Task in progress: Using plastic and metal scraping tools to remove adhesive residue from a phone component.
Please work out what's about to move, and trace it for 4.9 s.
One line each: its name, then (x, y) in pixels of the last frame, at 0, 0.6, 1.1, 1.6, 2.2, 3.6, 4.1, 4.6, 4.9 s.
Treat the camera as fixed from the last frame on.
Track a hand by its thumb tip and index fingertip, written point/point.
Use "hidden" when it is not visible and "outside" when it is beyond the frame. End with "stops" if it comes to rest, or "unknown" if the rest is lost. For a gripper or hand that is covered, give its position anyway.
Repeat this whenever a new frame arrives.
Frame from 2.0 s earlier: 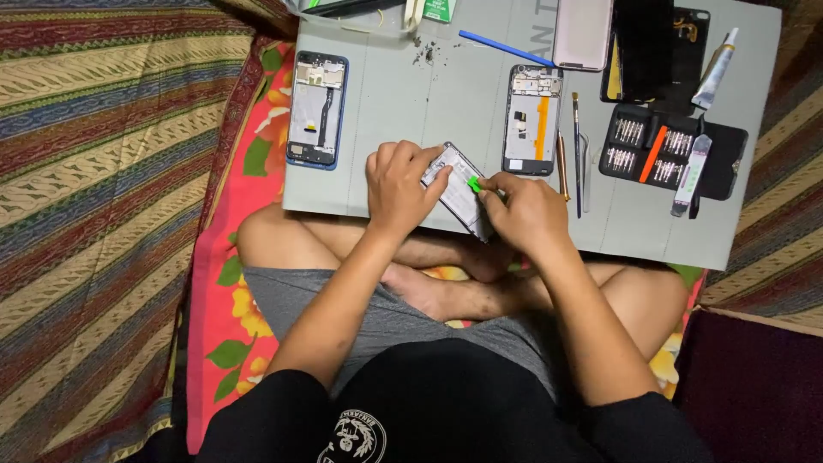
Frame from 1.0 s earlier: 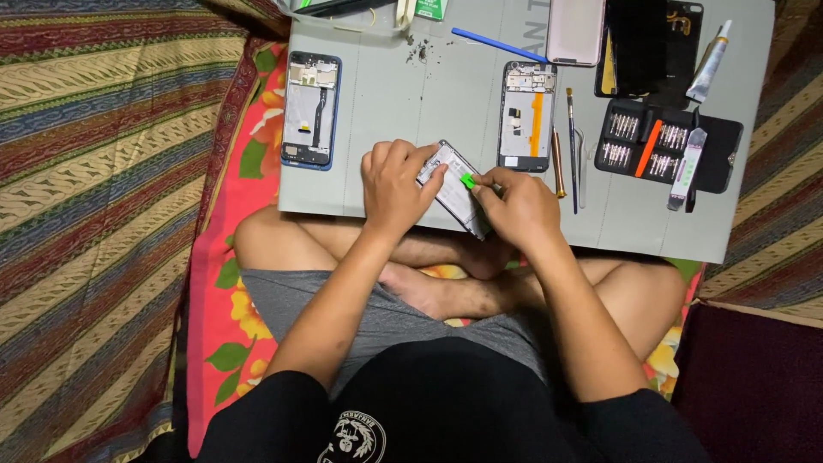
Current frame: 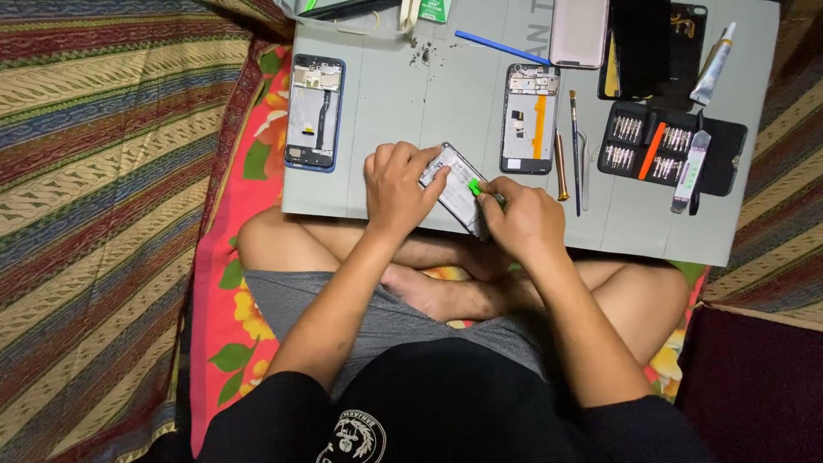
green plastic scraper: (477, 189) (474, 181) (478, 180) (486, 183) (482, 185) (485, 193) (476, 206) (471, 190) (471, 189)
left hand: (447, 166)/(438, 153) (447, 164)/(437, 149) (464, 250)/(462, 236) (486, 252)/(457, 244) (425, 296)/(381, 289) (269, 192)/(256, 182) (440, 185)/(439, 173) (441, 165)/(444, 154) (439, 157)/(443, 142)
right hand: (489, 201)/(489, 196) (485, 194)/(485, 188) (488, 192)/(486, 185) (501, 195)/(494, 188) (494, 192)/(492, 189) (498, 203)/(493, 196) (490, 219)/(486, 212) (484, 203)/(482, 197) (487, 202)/(487, 196)

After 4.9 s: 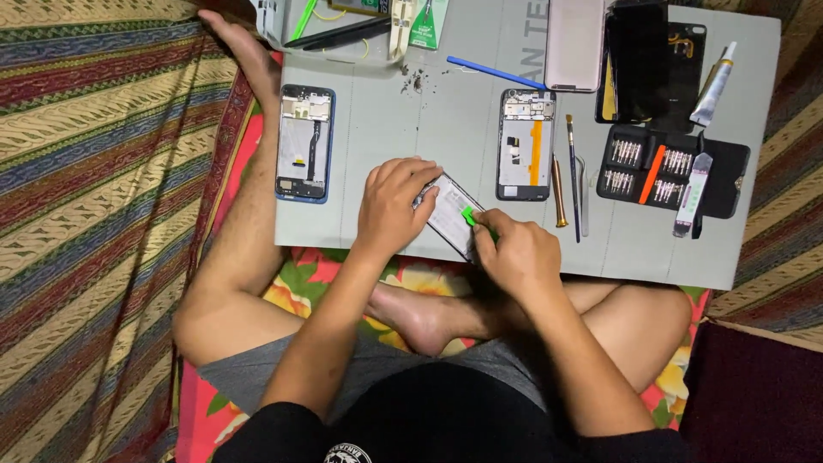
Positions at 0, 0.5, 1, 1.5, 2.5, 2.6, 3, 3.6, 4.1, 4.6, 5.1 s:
green plastic scraper: (469, 217) (467, 210) (469, 209) (468, 206) (466, 204) (466, 205) (464, 201) (455, 189) (454, 190) (459, 204) (454, 192)
right hand: (485, 232)/(485, 225) (483, 221)/(482, 215) (485, 219)/(485, 214) (482, 218)/(483, 213) (482, 215)/(481, 209) (483, 217)/(481, 210) (477, 214)/(479, 208) (467, 201)/(467, 197) (467, 202)/(466, 196) (472, 219)/(473, 212) (466, 206)/(465, 200)

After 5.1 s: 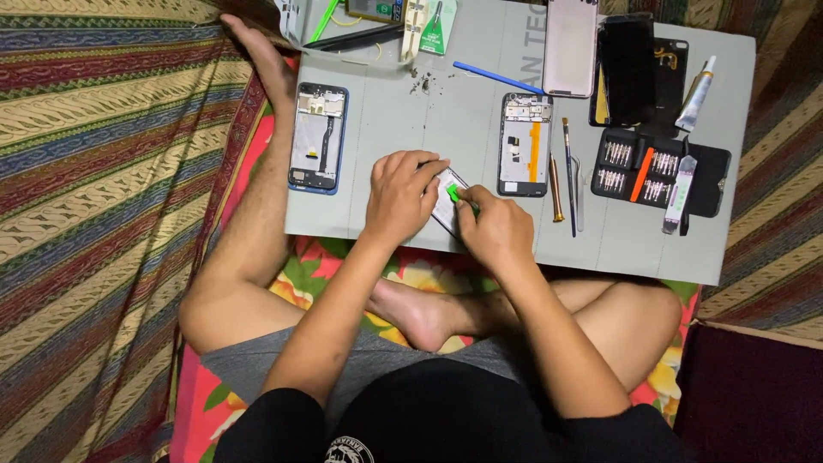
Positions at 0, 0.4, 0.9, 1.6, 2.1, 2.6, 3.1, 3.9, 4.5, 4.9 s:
green plastic scraper: (455, 194) (455, 195) (452, 190) (488, 210) (526, 210) (501, 209) (496, 219) stops
left hand: (436, 177)/(448, 165) (435, 180)/(448, 164) (437, 180)/(450, 164) (437, 181)/(449, 165) (450, 188)/(448, 163) stops
right hand: (467, 207)/(466, 201) (465, 209)/(465, 203) (461, 204)/(462, 200) (495, 229)/(488, 207) (518, 234)/(522, 188) (482, 207)/(482, 192) (475, 205)/(475, 205) (470, 204)/(476, 213) (471, 205)/(475, 212) (469, 204)/(472, 206)

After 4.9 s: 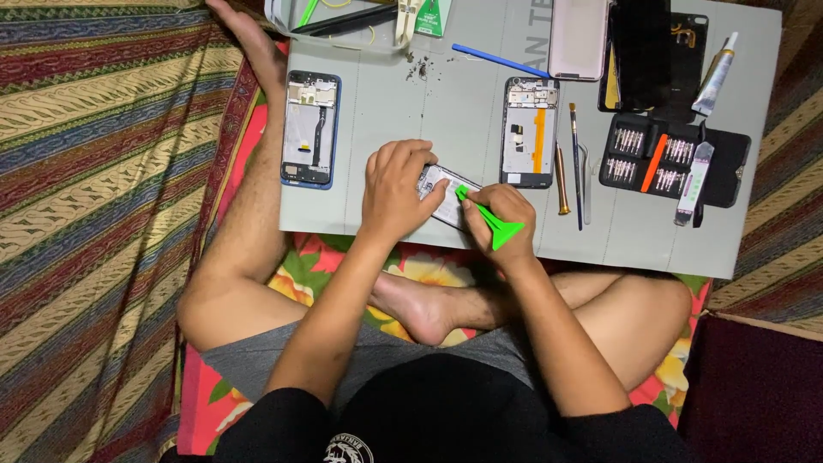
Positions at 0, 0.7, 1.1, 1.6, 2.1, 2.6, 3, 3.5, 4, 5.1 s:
green plastic scraper: (489, 217) (502, 201) (497, 204) (496, 196) (495, 191) (496, 189) (504, 192) (499, 195) (495, 193) (502, 193)
left hand: (444, 182)/(433, 162) (444, 183)/(433, 162) (444, 182)/(433, 161) (440, 174)/(435, 162) (432, 169)/(435, 161) (436, 170)/(436, 160) stops

